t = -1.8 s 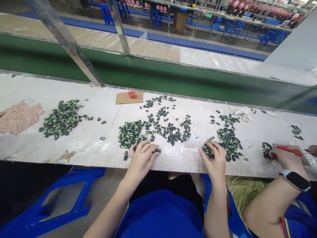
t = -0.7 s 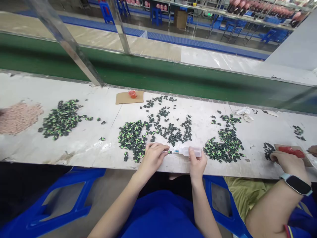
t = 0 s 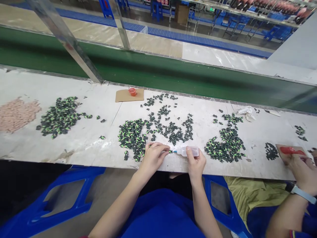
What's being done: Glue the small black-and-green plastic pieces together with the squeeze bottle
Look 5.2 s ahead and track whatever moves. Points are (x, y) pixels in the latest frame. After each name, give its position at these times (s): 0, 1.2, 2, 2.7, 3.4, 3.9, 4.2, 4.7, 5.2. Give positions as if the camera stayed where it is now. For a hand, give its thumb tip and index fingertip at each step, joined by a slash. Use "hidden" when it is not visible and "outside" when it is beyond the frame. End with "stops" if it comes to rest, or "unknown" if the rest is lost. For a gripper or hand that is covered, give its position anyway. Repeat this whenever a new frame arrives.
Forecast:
translucent squeeze bottle with blue nozzle: (188, 151) (189, 152) (203, 144) stops
small black-and-green plastic piece: (170, 151) (170, 151) (171, 151) (164, 151) (163, 154) (174, 144) (176, 147) (179, 150) (181, 154)
small black plastic piece: hidden hidden hidden hidden (174, 139) (178, 144) (178, 147) (181, 150) (182, 154)
left hand: (167, 151)/(170, 150) (167, 151)/(169, 151) (167, 152)/(170, 150) (161, 151)/(164, 152) (161, 156)/(163, 155) (171, 146)/(173, 145) (173, 146)/(176, 146) (173, 148)/(178, 149) (173, 151)/(181, 153)
right hand: (188, 147)/(187, 153) (189, 147)/(190, 154) (199, 148)/(207, 148) (177, 145)/(172, 141) (175, 137)/(172, 138) (179, 145)/(178, 142) (179, 148)/(177, 146) (180, 153)/(180, 152) (181, 157)/(182, 150)

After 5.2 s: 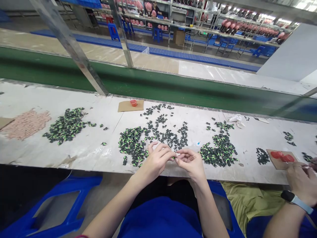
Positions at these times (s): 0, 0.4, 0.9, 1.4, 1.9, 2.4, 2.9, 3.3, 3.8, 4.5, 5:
translucent squeeze bottle with blue nozzle: (196, 147) (196, 147) (196, 147) (196, 147) (196, 147) (196, 147) (196, 147) (198, 149) (193, 153) (182, 153) (182, 153)
small black-and-green plastic piece: (175, 157) (174, 158) (172, 162) (170, 161) (169, 162) (172, 175) hidden hidden hidden hidden hidden
small black plastic piece: (176, 157) (175, 158) (173, 162) (171, 161) (170, 162) (173, 175) hidden hidden hidden hidden hidden
small black-and-green plastic piece: hidden hidden hidden hidden hidden hidden (156, 155) (167, 157) stops
left hand: (168, 154)/(175, 157) (169, 155)/(175, 159) (167, 159)/(173, 162) (167, 158)/(171, 160) (164, 157)/(170, 161) (164, 167)/(174, 173) (156, 155)/(158, 155) (165, 155)/(166, 157) (164, 155)/(166, 154) stops
right hand: (174, 159)/(176, 154) (175, 161)/(176, 154) (170, 164)/(174, 155) (170, 162)/(174, 153) (169, 164)/(171, 152) (174, 178)/(173, 171) (198, 152)/(205, 147) (191, 149)/(197, 147) (193, 151)/(193, 155) (181, 150)/(181, 155) (181, 150)/(180, 155)

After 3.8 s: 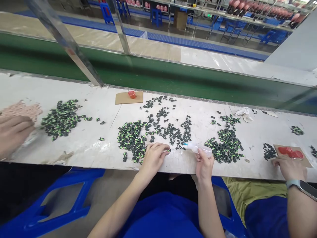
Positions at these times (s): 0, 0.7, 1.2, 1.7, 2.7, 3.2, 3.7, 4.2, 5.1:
translucent squeeze bottle with blue nozzle: (198, 149) (186, 149) (186, 149) (186, 150) (187, 150) (201, 139) stops
small black-and-green plastic piece: (169, 151) (170, 151) (169, 151) (169, 151) (169, 151) (170, 150) (171, 151) (174, 154) (179, 147)
left hand: (166, 151)/(169, 149) (167, 149)/(168, 149) (167, 150)/(168, 149) (167, 151)/(168, 150) (167, 150)/(168, 150) (167, 151)/(169, 148) (168, 152)/(171, 152) (172, 155)/(172, 154) (174, 149)/(177, 147)
right hand: (199, 147)/(198, 151) (185, 146)/(184, 150) (185, 146)/(184, 151) (185, 146)/(185, 152) (188, 146)/(188, 153) (195, 141)/(209, 143) (194, 148)/(193, 147) (189, 151)/(183, 150) (187, 148)/(183, 147)

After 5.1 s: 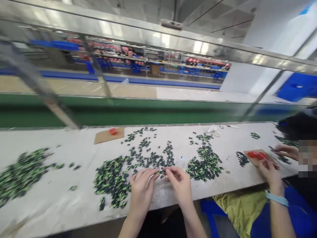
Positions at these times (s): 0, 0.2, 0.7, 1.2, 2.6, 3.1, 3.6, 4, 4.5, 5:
translucent squeeze bottle with blue nozzle: (180, 161) (180, 161) (180, 161) (180, 161) (179, 158) (182, 166) (172, 171) stops
small black plastic piece: (164, 172) (162, 170) (160, 171) (157, 173) hidden hidden hidden hidden hidden hidden
small black-and-green plastic piece: hidden hidden hidden hidden (137, 168) (155, 176) stops
left hand: (155, 175)/(159, 172) (154, 170)/(159, 169) (154, 171)/(158, 170) (150, 173)/(156, 173) (134, 172)/(138, 173) (153, 176)/(155, 174) (153, 180)/(157, 171) (153, 179)/(156, 172) (153, 180)/(156, 173) (153, 180)/(155, 175)
right hand: (166, 170)/(163, 171) (163, 169)/(162, 170) (160, 171)/(160, 172) (157, 176)/(157, 172) (176, 161)/(182, 156) (177, 167)/(181, 165) (171, 166)/(172, 173) stops

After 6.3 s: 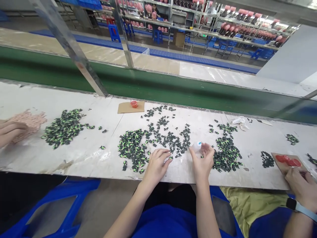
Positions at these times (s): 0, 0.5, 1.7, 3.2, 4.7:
translucent squeeze bottle with blue nozzle: (197, 147) (197, 147) (197, 147) (197, 147) (189, 160)
small black-and-green plastic piece: (171, 157) (168, 157) (174, 163) hidden hidden
small black plastic piece: hidden (180, 155) (176, 163) hidden hidden
small black-and-green plastic piece: hidden hidden hidden (155, 143) (172, 159)
left hand: (169, 159)/(172, 156) (165, 157)/(167, 156) (169, 161)/(175, 163) (150, 145)/(157, 145) (168, 160)/(172, 152)
right hand: (191, 148)/(204, 146) (181, 154)/(179, 156) (175, 164)/(175, 161) (199, 153)/(205, 147) (190, 156)/(187, 162)

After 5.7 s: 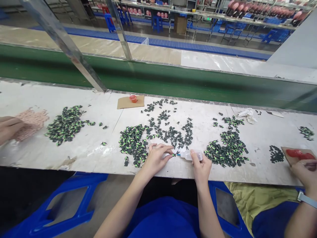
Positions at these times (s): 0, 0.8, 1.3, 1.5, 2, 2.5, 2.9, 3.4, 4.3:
translucent squeeze bottle with blue nozzle: (191, 155) (191, 156) (205, 147) (203, 143) stops
small black-and-green plastic piece: (174, 155) (175, 154) (174, 155) (175, 155) (174, 153) (174, 153) (175, 153) (175, 156) (216, 152)
small black plastic piece: hidden hidden hidden hidden (187, 150) (185, 150) (178, 153) (177, 156) (216, 152)
left hand: (171, 156)/(174, 149) (171, 155)/(174, 150) (171, 156)/(174, 152) (172, 156)/(173, 156) (170, 153)/(173, 154) (170, 153)/(174, 153) (170, 153)/(175, 153) (166, 154)/(176, 156) (158, 145)/(160, 141)
right hand: (192, 151)/(194, 163) (192, 152)/(195, 164) (198, 148)/(210, 148) (196, 143)/(208, 141) (188, 149)/(187, 149) (188, 150)/(184, 150) (179, 156)/(178, 153) (176, 158)/(178, 157) (214, 154)/(213, 152)

